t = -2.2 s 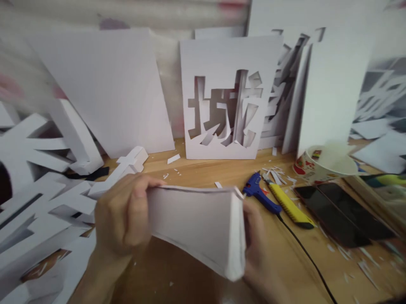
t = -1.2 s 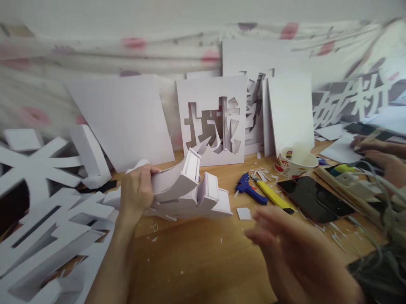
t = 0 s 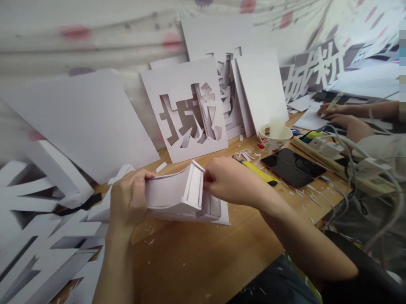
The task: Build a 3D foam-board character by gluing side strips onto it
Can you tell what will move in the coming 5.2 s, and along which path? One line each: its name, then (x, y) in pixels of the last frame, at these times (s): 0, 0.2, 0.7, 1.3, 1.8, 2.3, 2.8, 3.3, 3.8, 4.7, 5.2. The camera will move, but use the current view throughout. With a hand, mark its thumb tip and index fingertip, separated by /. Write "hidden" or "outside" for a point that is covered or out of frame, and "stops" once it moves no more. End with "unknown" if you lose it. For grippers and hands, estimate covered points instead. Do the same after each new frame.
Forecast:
white 3D foam-board character 成: (183, 197) (183, 198) (177, 194) (168, 191) (159, 187) (159, 187) (153, 190) (161, 189) (174, 189) (187, 191) (185, 192)
left hand: (142, 180)/(156, 180) (143, 181)/(157, 180) (134, 180)/(147, 176) (125, 180)/(137, 174) (118, 179)/(130, 176) (117, 176)/(132, 176) (125, 176)/(140, 177) (132, 176)/(147, 178) (139, 177)/(153, 180) (143, 178)/(158, 181) (138, 178)/(153, 178)
right hand: (213, 184)/(217, 193) (208, 178)/(212, 188) (210, 133)/(223, 155) (211, 158)/(195, 154) (227, 159)/(226, 158) (208, 162)/(217, 176) (164, 173)/(157, 160) (173, 168)/(167, 152) (194, 165)/(194, 173) (246, 148)/(243, 160) (250, 155)/(246, 179)

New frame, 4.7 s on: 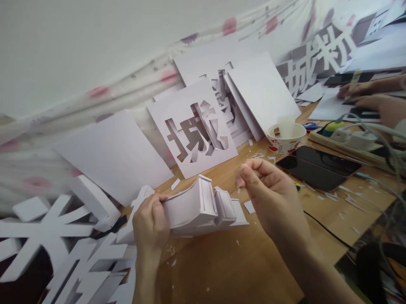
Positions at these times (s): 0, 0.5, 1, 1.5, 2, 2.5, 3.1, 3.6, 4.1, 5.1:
white 3D foam-board character 成: (198, 209) (196, 210) (190, 209) (188, 208) (188, 211) (192, 213) (187, 211) (194, 210) (195, 211) (191, 230)
right hand: (240, 165)/(241, 176) (245, 172)/(246, 195) (197, 190)/(203, 197) (198, 191)/(200, 194) (201, 190)/(205, 200) (226, 180)/(232, 174) (194, 223)/(193, 193) (201, 220)/(202, 221) (247, 199)/(244, 221) (190, 199)/(195, 214)

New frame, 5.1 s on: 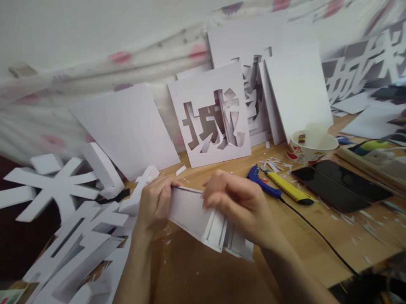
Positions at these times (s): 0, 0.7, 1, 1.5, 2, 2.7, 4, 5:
white 3D foam-board character 成: (202, 220) (191, 204) (190, 202) (188, 201) (183, 195) (194, 194) (185, 195) (187, 198)
left hand: (170, 183)/(181, 191) (153, 178)/(165, 183) (152, 176)/(164, 181) (150, 176)/(163, 181) (157, 180)/(168, 183) (158, 182)/(171, 184) (148, 177)/(160, 181) (156, 180)/(168, 182)
right hand: (214, 190)/(213, 206) (288, 159)/(284, 179) (258, 171)/(262, 171) (241, 180)/(246, 174) (194, 197)/(193, 178) (219, 189)/(218, 191) (290, 145)/(284, 176) (204, 173)/(215, 188)

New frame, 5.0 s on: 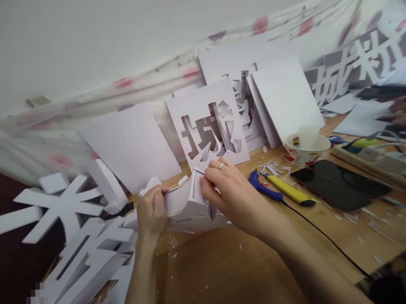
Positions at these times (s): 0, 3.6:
white 3D foam-board character 成: (189, 207) (188, 217)
left hand: (159, 192)/(171, 193) (137, 194)/(160, 200)
right hand: (203, 182)/(214, 195) (269, 196)/(266, 199)

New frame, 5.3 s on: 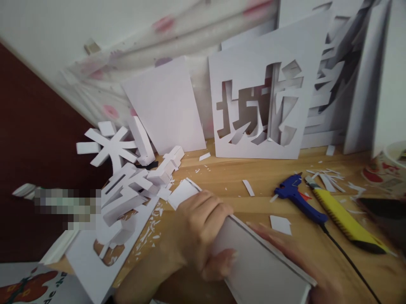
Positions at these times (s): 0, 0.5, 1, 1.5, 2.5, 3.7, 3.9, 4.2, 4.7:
white 3D foam-board character 成: (247, 258) (228, 260) (210, 262) (206, 244) (226, 231) (227, 232) (228, 237) (229, 239) (229, 236)
left hand: (239, 257)/(235, 222) (197, 244)/(207, 213) (173, 223)/(173, 201) (178, 223)/(177, 203) (155, 208)/(179, 193) (211, 257)/(203, 251) (206, 255)/(203, 246) (203, 249)/(206, 242) (230, 270)/(222, 238)

